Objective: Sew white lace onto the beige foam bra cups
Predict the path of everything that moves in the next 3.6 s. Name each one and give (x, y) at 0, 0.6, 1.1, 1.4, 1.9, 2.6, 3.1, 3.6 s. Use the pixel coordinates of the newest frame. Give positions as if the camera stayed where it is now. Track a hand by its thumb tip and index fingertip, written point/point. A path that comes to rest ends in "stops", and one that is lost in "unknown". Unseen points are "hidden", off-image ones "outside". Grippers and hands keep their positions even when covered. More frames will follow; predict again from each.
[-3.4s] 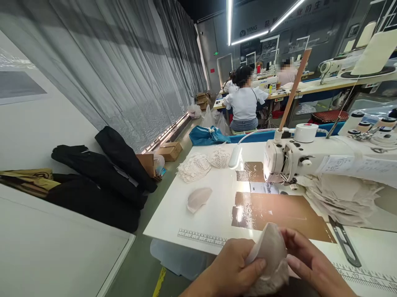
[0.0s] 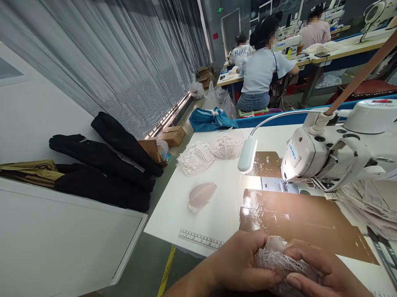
beige foam bra cup with white lace: (280, 264) (280, 269) (285, 274) (289, 270) (259, 230) (269, 206) (271, 205) (271, 200)
left hand: (281, 286)/(279, 259) (280, 271)/(273, 260) (281, 261)/(274, 266) (293, 279)/(281, 262) (251, 206)/(244, 215) (300, 245)/(286, 243) (284, 203)/(290, 200) (278, 195)/(288, 189)
right hand: (283, 271)/(281, 269) (281, 253)/(282, 269) (282, 252)/(284, 262) (290, 247)/(301, 270) (306, 232)/(302, 236) (297, 216)/(292, 221) (310, 214)/(284, 199) (308, 212)/(282, 195)

